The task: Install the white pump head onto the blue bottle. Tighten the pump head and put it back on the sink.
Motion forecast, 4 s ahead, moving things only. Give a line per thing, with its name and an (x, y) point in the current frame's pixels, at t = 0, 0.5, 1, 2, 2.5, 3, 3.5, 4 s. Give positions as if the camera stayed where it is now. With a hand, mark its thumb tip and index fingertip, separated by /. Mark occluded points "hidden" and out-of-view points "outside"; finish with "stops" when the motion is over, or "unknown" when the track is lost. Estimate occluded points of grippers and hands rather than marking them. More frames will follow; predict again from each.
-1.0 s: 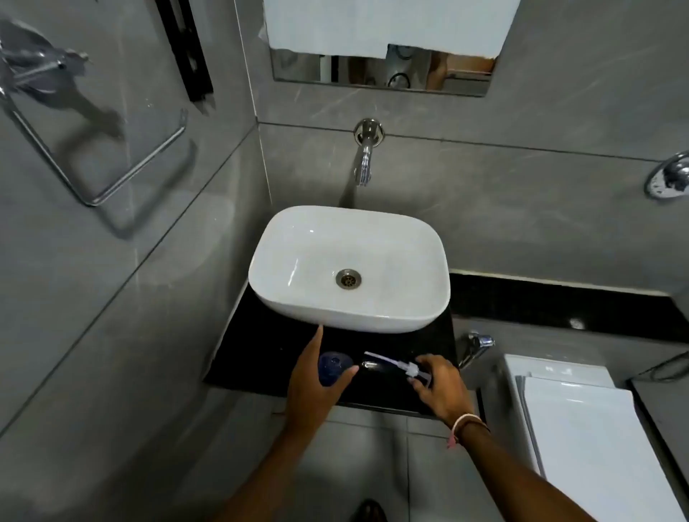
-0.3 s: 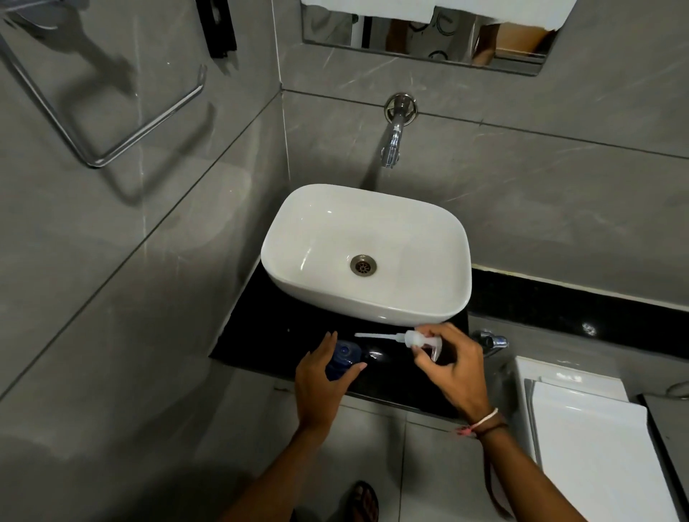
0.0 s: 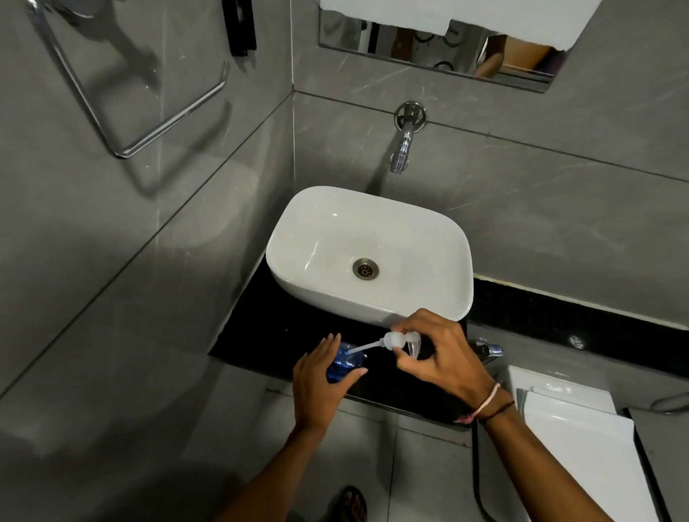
white pump head: (395, 341) (348, 348) (347, 344) (348, 347) stops
right hand: (398, 349)/(396, 336) (345, 350)/(353, 336) (350, 370)/(352, 336) (342, 357)/(345, 344) (340, 356)/(342, 340) (340, 356)/(341, 345) (344, 361)/(340, 334) (368, 343)/(370, 337)

